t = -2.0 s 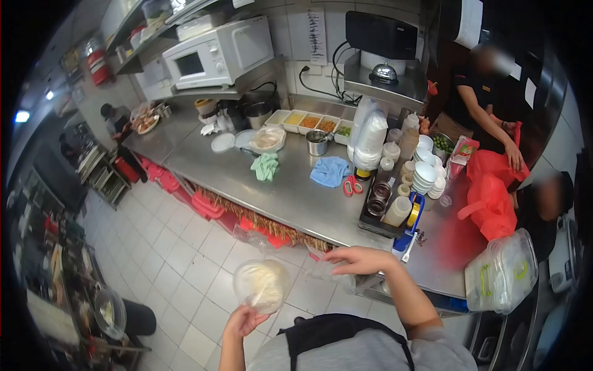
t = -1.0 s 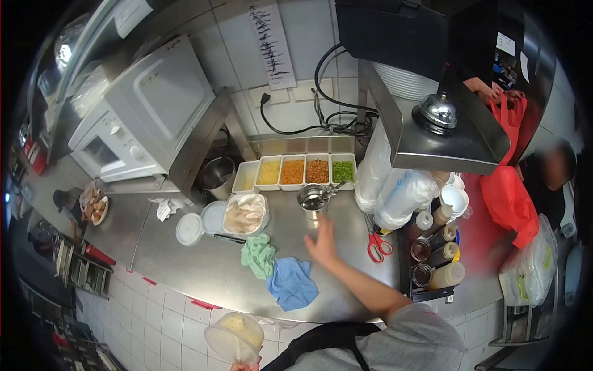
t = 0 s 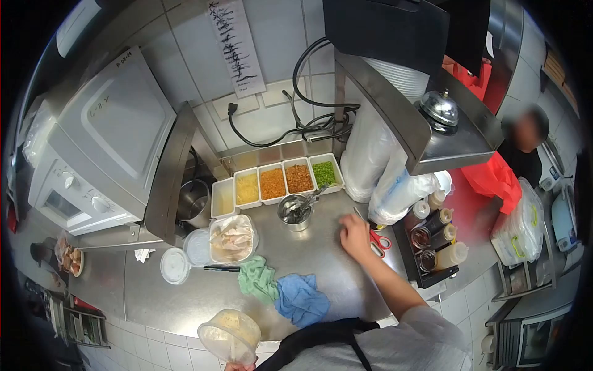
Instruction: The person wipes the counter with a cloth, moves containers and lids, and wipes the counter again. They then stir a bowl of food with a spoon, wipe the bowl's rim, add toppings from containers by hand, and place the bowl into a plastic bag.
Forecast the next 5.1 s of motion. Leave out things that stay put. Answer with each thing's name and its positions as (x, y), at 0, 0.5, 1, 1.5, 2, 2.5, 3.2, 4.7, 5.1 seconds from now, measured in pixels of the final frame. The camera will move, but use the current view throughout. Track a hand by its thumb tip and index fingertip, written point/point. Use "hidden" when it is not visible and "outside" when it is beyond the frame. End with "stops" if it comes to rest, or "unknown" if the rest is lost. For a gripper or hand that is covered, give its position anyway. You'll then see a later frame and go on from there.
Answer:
clear round tub of pale food: (230, 336) (253, 312) (305, 275) (250, 281) (235, 311) (217, 314) (189, 315) (283, 257) (321, 225)
red-handled scissors: (377, 240) (375, 257) (429, 274) (443, 230) (449, 198) (449, 198) (449, 198) hidden hidden
steel cup with spoons: (295, 211) (295, 211) (295, 211) (295, 211) (294, 212) (347, 245) (386, 245) stops
blue cloth: (301, 298) (301, 298) (301, 298) (301, 298) (301, 298) (301, 298) (294, 302) (326, 285) (329, 276)
green cloth: (258, 278) (258, 278) (258, 278) (258, 278) (258, 278) (258, 278) (258, 278) (327, 304) (320, 297)
left hand: (237, 365)/(240, 366) (251, 345)/(256, 325) (289, 300)/(298, 289) (241, 313)/(251, 298) (234, 346)/(241, 327) (213, 344)/(222, 330) (190, 345)/(195, 330) (274, 290)/(283, 278) (236, 258)/(226, 253)
right hand: (346, 229)/(343, 218) (376, 276)/(375, 261) (447, 284)/(447, 268) (458, 202)/(464, 197) (301, 238)/(303, 224) (350, 266)/(359, 261) (294, 293)/(293, 282) (331, 300)/(320, 285) (331, 313)/(322, 283)

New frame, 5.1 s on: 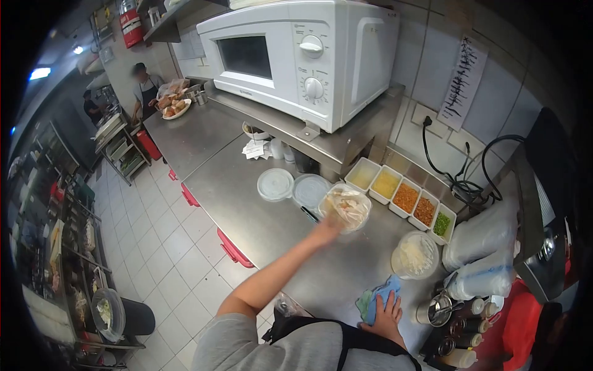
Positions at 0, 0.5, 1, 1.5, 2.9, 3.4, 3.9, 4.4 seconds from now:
green cloth: (367, 305) hidden hidden hidden (369, 318) stops
white square container of meat: (347, 207) (347, 207) (347, 207) (347, 207) (343, 218) (304, 216) (283, 222) (221, 150)
round clear plastic lid: (275, 185) (278, 184) (245, 202) (221, 223) (287, 187) stops
round translucent plastic lid: (310, 191) (307, 190) (290, 192) (277, 181) hidden hidden hidden hidden
left hand: (343, 224)/(333, 213) (280, 193)/(268, 163) (235, 196)/(232, 190) (204, 215)/(202, 215) (310, 196)/(308, 181) (288, 196)/(302, 207) (262, 203)/(277, 211) (202, 150)/(206, 148)
right hand: (363, 324)/(379, 297) (304, 194)/(316, 178) (285, 196)/(304, 182) (290, 173)/(289, 169) (357, 224)/(359, 223) (313, 221)/(321, 217) (296, 225)/(303, 222) (328, 234)/(333, 238)

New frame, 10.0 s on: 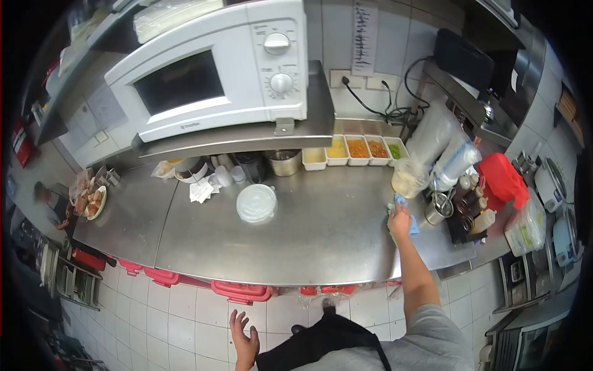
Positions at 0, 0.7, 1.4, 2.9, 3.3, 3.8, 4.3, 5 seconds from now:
blue cloth: (406, 213) (374, 182) (312, 191) (254, 274) (388, 223) (344, 254) (304, 188) (137, 226)
green cloth: (392, 214) (360, 202) (302, 215) hidden (383, 243) (325, 266) (301, 198) (147, 237)
round clear plastic lid: (257, 203) (258, 201) (221, 228) (188, 299) (205, 291) (245, 292) (157, 354) (114, 320)
left hand: (252, 329)/(244, 314) (268, 210)/(236, 191) (216, 235)/(215, 231) (179, 309)/(183, 304) (197, 302)/(200, 296) (239, 305)/(236, 297) (159, 366)/(160, 360) (113, 329)/(118, 329)
right hand: (390, 212)/(395, 203) (364, 189)/(370, 178) (297, 192)/(293, 186) (244, 300)/(235, 293) (395, 239)/(395, 230) (334, 271)/(326, 255) (297, 205)/(301, 191) (144, 238)/(140, 230)

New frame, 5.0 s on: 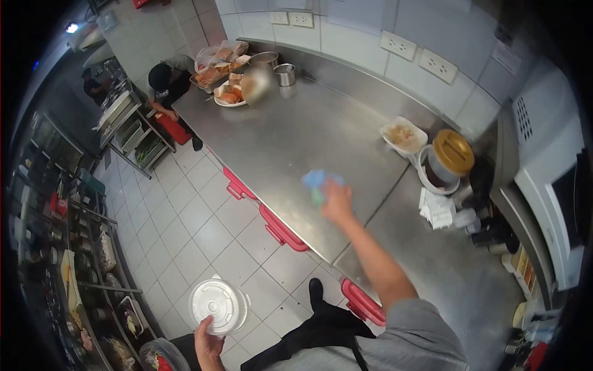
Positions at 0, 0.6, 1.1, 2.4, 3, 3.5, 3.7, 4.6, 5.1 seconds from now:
blue cloth: (321, 180) (332, 137) (286, 105) (352, 102) (321, 132) (289, 164) (205, 156) (234, 178) outside
green cloth: (318, 196) (324, 147) (283, 107) hidden hidden hidden (205, 171) (312, 330) outside
round clear plastic lid: (217, 305) (193, 236) (189, 187) hidden hidden hidden hidden hidden (316, 282)
left hand: (208, 318)/(210, 308) (187, 247)/(191, 246) (184, 192)/(189, 196) (211, 151)/(215, 156) unknown
right hand: (325, 204)/(323, 188) (326, 153)/(333, 142) (282, 107)/(286, 99) (343, 114)/(350, 108) unknown

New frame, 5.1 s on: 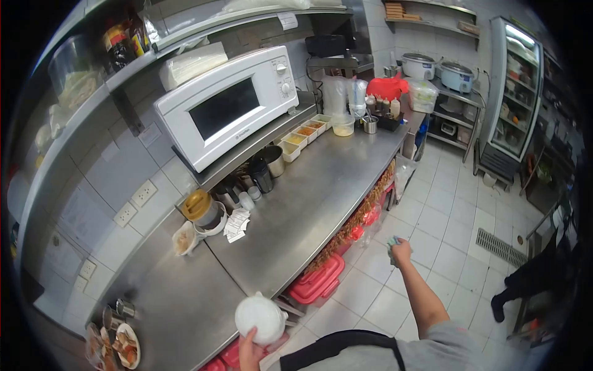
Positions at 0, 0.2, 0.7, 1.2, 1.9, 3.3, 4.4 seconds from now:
blue cloth: (395, 244) (373, 222) (280, 214) (337, 146) (395, 133) (388, 132) (388, 132)
green cloth: (392, 255) (369, 230) (291, 222) (340, 156) (403, 138) hidden hidden
round clear plastic lid: (259, 319) (266, 280) (267, 239) (288, 218) (307, 193) stops
left hand: (255, 328)/(250, 318) (258, 284)/(256, 280) (262, 235)/(256, 236) (283, 211)/(277, 217) (353, 170)/(340, 178) (391, 137)/(383, 130) (392, 135)/(385, 131)
right hand: (388, 245)/(391, 240) (369, 234)/(371, 224) (296, 219)/(287, 219) (344, 154)/(340, 151) (403, 134)/(399, 133) (410, 98)/(406, 102) (400, 115)/(400, 116)

